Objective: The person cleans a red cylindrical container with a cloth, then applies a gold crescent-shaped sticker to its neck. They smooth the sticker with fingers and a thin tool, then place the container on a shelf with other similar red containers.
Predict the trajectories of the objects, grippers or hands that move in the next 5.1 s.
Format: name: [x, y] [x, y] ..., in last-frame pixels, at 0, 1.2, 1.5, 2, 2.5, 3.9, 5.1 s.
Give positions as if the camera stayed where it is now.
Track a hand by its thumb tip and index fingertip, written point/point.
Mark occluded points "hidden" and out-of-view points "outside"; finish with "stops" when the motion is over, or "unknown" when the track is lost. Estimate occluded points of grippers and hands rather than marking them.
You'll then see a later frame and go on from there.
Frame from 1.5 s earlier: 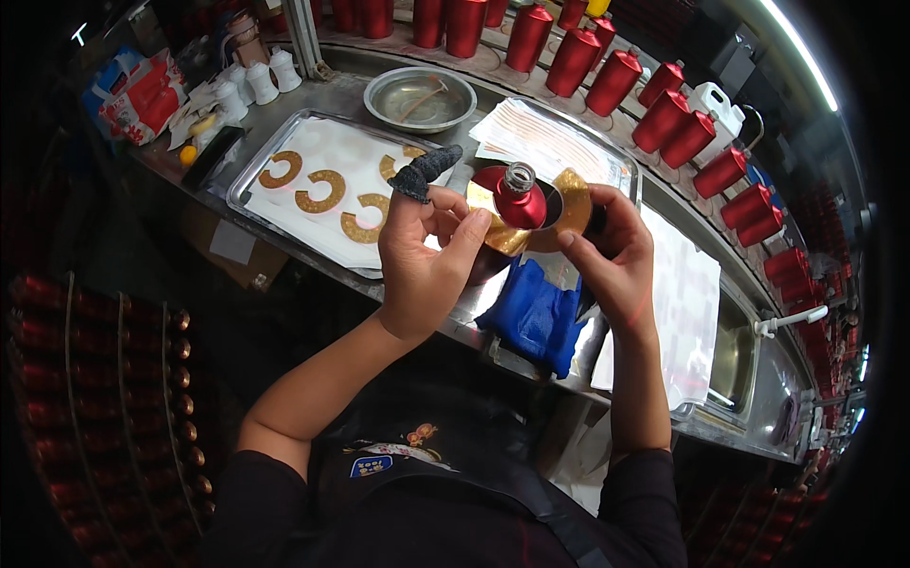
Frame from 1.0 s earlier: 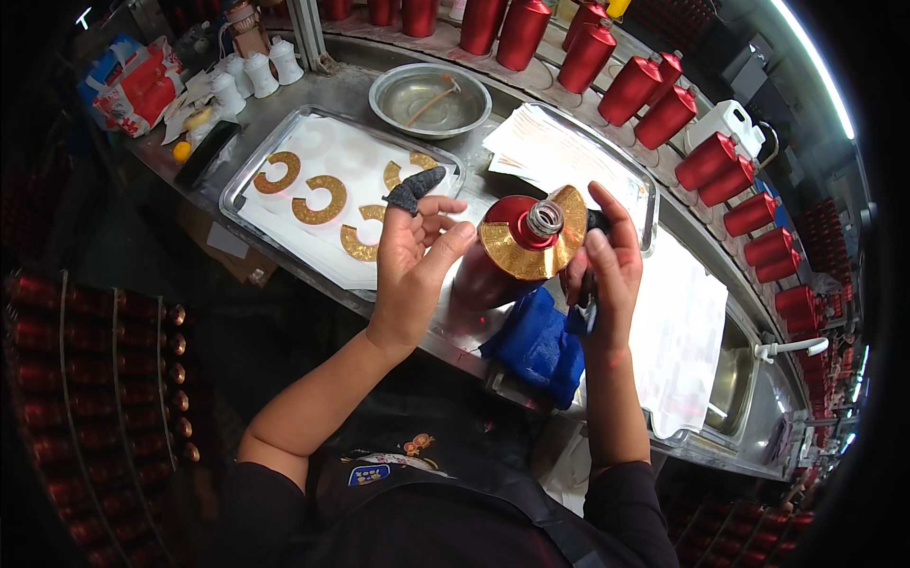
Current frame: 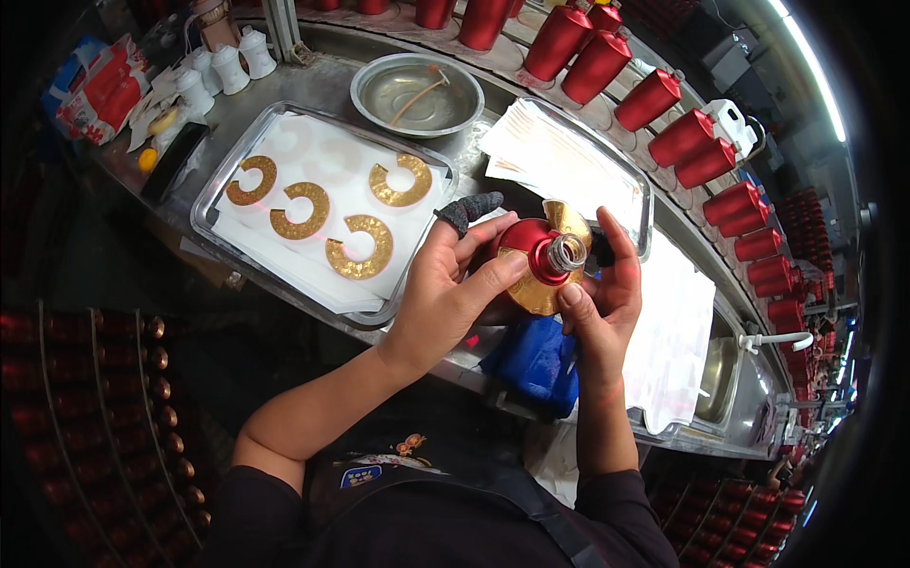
red bottle: [518, 261] [506, 246] [501, 239] [521, 252] [533, 272] [529, 297] [532, 299]
gold crescent sticker: [537, 294] [528, 275] [523, 268] [523, 277] [529, 286] [518, 292] [529, 297]
left hand: [517, 257]/[500, 218] [499, 238]/[486, 206] [501, 252]/[482, 222] [506, 248]/[486, 223] [515, 264]/[491, 226] [504, 249]/[481, 230] [532, 291]/[495, 232]
right hand: [563, 288]/[598, 218] [550, 262]/[587, 200] [529, 271]/[576, 199] [554, 266]/[578, 205] [563, 261]/[576, 204] [528, 299]/[579, 214] [557, 283]/[581, 215]

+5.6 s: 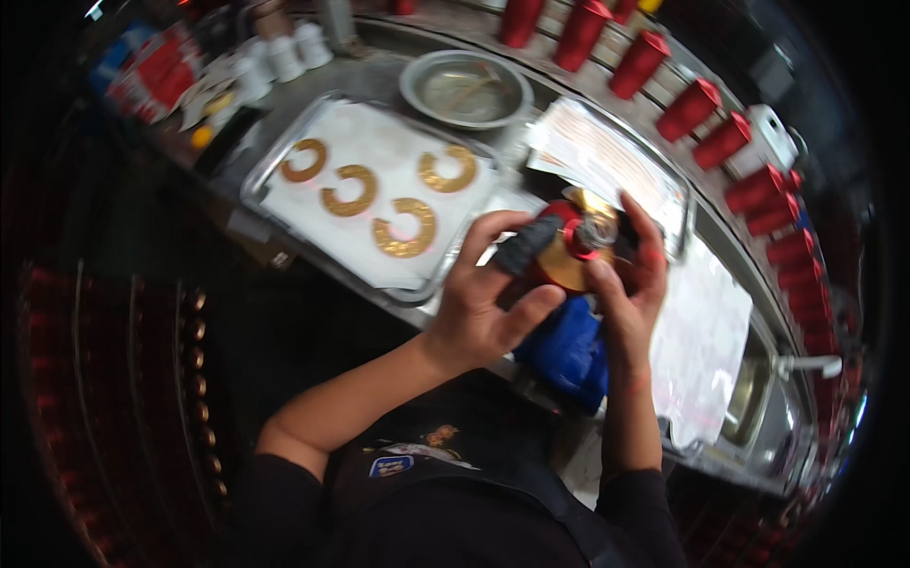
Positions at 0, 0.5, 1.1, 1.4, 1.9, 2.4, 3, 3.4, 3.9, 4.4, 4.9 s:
red bottle: [557, 247] [577, 229] [567, 234] [578, 219] [552, 255] [561, 259] [568, 229] [562, 255] [569, 268] [564, 277] [563, 273]
gold crescent sticker: [566, 267] [590, 213] [601, 191] [591, 195] [558, 256] [567, 265] [569, 226] [579, 269] [577, 293] stops
left hand: [557, 300]/[541, 237] [583, 297]/[573, 258] [629, 278]/[610, 255] [614, 277]/[595, 230] [559, 306]/[558, 205] [563, 291]/[564, 207] [603, 263]/[587, 212] [592, 266]/[578, 202] [597, 292]/[594, 218] [576, 304]/[583, 229] [582, 288]/[586, 235]
right hand: [594, 263]/[626, 202] [632, 200]/[635, 167] [652, 205]/[647, 167] [648, 204]/[645, 162] [603, 247]/[621, 197] [602, 253]/[623, 202] [621, 233]/[641, 181] [606, 251]/[629, 191] [608, 258]/[631, 191] [604, 285]/[616, 233] [598, 260]/[589, 231]

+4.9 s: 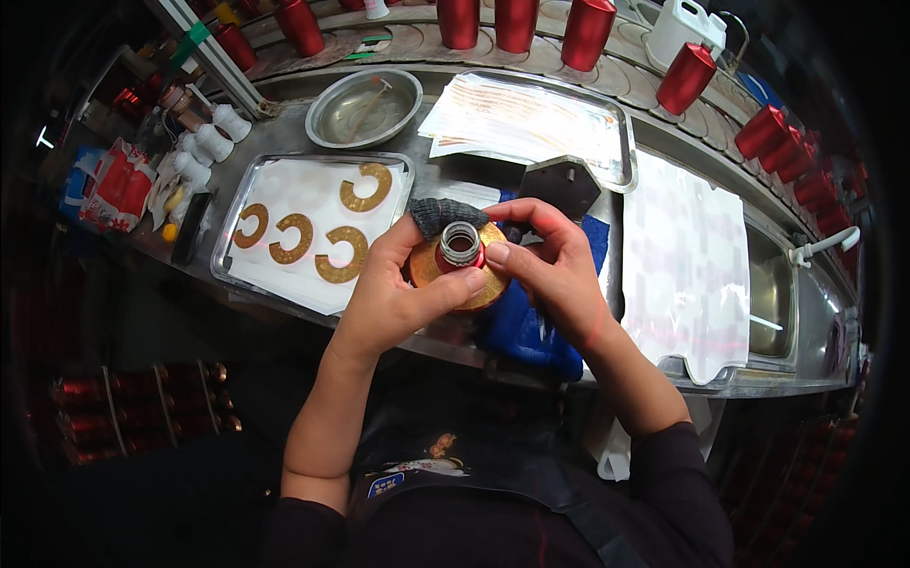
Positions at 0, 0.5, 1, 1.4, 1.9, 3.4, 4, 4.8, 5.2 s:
gold crescent sticker: [478, 290] [482, 282] [488, 281] [491, 282] [491, 277] [464, 282] [473, 277] [466, 273] [471, 279]
dark blue scraper: hidden hidden [550, 302] [559, 322] hidden [556, 268] [542, 220] [507, 275] [506, 282]
left hand: [479, 278]/[475, 222] [482, 282]/[474, 227] [482, 283]/[474, 224] [485, 281]/[477, 223] [487, 280]/[481, 223] [489, 282]/[468, 228] [487, 299]/[463, 228] [488, 316]/[459, 218] [498, 302]/[457, 230]
right hand: [496, 244]/[488, 217] [511, 266]/[499, 235] [516, 260]/[502, 235] [530, 259]/[518, 236] [519, 257]/[525, 252] [555, 195]/[534, 208] [523, 212]/[526, 183] [524, 307]/[522, 297] [527, 307]/[507, 299]

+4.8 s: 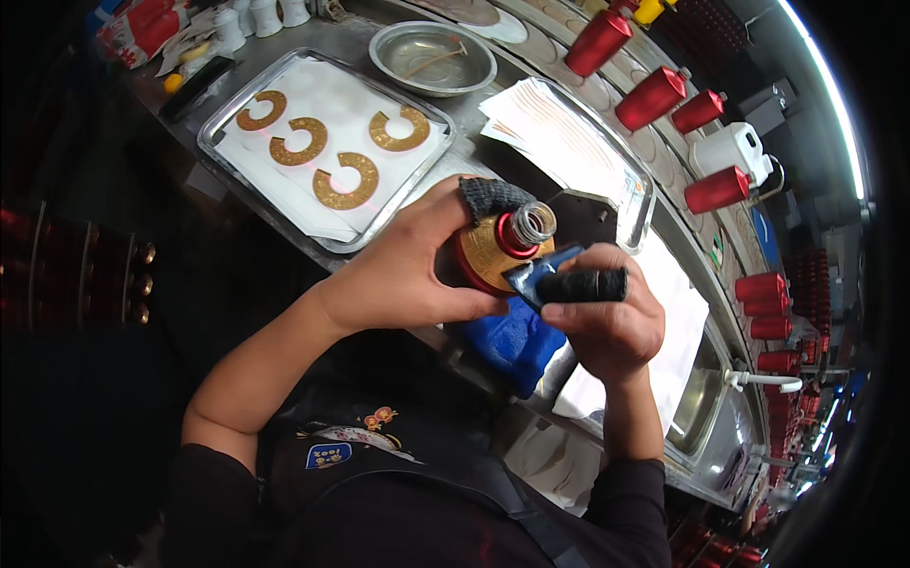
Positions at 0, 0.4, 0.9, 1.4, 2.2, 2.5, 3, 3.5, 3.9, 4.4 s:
red bottle: [495, 253] [505, 268] [502, 255] [491, 251] [482, 236] [486, 241] [513, 245] [535, 237] [529, 242] [418, 246]
gold crescent sticker: [492, 256] [500, 269] [505, 265] [493, 258] [482, 240] [483, 244] [506, 252] [520, 249] [515, 260] [464, 240]
dark blue scraper: [543, 275] [540, 282] [497, 297] [528, 277] [521, 269] [517, 268] [442, 322] [535, 283] [565, 222] [604, 245]
left hand: [491, 307]/[513, 201] [508, 298]/[512, 210] [529, 289]/[493, 206] [511, 297]/[511, 198] [504, 299]/[502, 195] [506, 297]/[505, 190] [505, 286]/[481, 198] [496, 281]/[482, 200] [474, 308]/[494, 201] [505, 295]/[517, 242]
right hand: [541, 313]/[553, 303] [544, 314]/[543, 298] [526, 324]/[520, 307] [531, 302]/[541, 293] [524, 291]/[536, 280] [523, 291]/[533, 280] [478, 337]/[471, 319] [531, 276]/[550, 255] [574, 209]/[582, 196] [600, 231]/[597, 220]

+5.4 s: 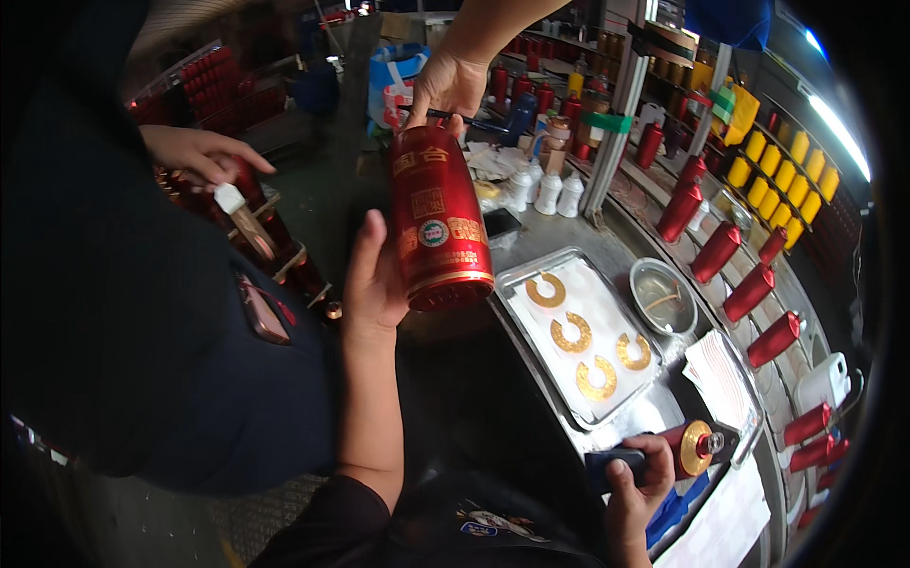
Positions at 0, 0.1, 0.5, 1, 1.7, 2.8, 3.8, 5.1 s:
dark blue scraper: [613, 467] [607, 466] [588, 466] [555, 427] [538, 444] [546, 449] [555, 449] [533, 495]
red bottle with gold lettering: [439, 216] [443, 221] [469, 287] [492, 300] [555, 334] [564, 350] [549, 361] [538, 378]
left hand: [361, 212]/[432, 198] [401, 216]/[456, 209] [449, 301]/[485, 276] [471, 331]/[500, 294] [520, 354]/[517, 307] [532, 362]/[514, 309] [536, 365]/[504, 326] [481, 383]/[511, 338]
right hand: [611, 463]/[630, 446] [604, 461]/[621, 447] [583, 458]/[605, 434] [544, 425]/[574, 412] [528, 452]/[543, 438] [542, 456]/[559, 446] [541, 446]/[565, 433] [515, 473]/[523, 459]

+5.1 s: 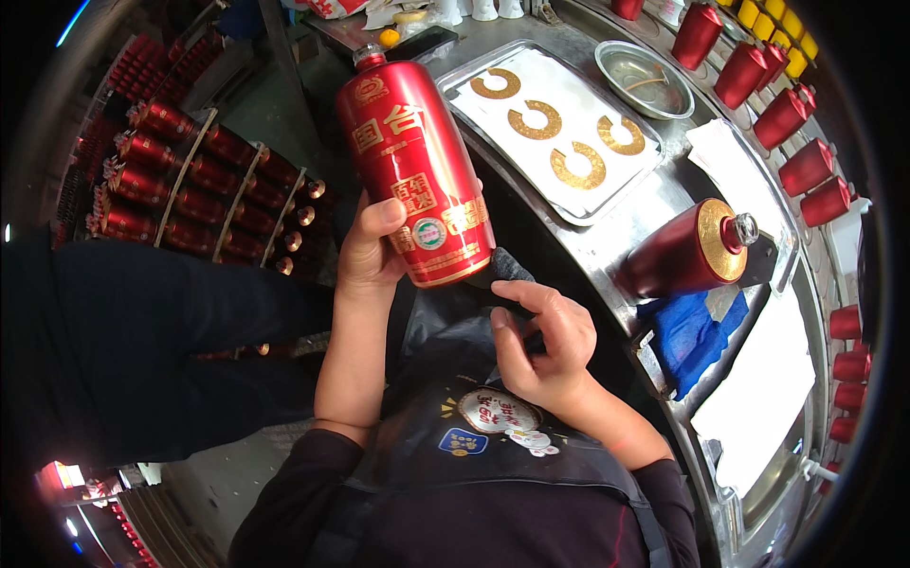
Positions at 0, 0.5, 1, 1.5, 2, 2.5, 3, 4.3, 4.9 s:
dark blue scraper: [529, 338] [510, 334] [492, 331] [512, 325] [493, 338] [483, 338] hidden [490, 329] [476, 286]
red bottle with gold lettering: [415, 170] [409, 170] [396, 169] [379, 175] [385, 178] [388, 184] [383, 182] [368, 269] [296, 180]
left hand: [398, 208]/[442, 143] [418, 209]/[405, 138] [395, 211]/[397, 136] [374, 221]/[388, 139] [382, 219]/[392, 147] [391, 225]/[380, 152] [393, 216]/[374, 151] [397, 242]/[349, 205] [255, 135]/[245, 136]
right hand: [500, 311]/[500, 291] [472, 321]/[457, 307] [472, 317]/[468, 312] [477, 305]/[482, 291] [470, 256]/[457, 279] [457, 263]/[460, 278] [430, 291]/[451, 266] [473, 252]/[450, 282] [445, 229]/[433, 239]

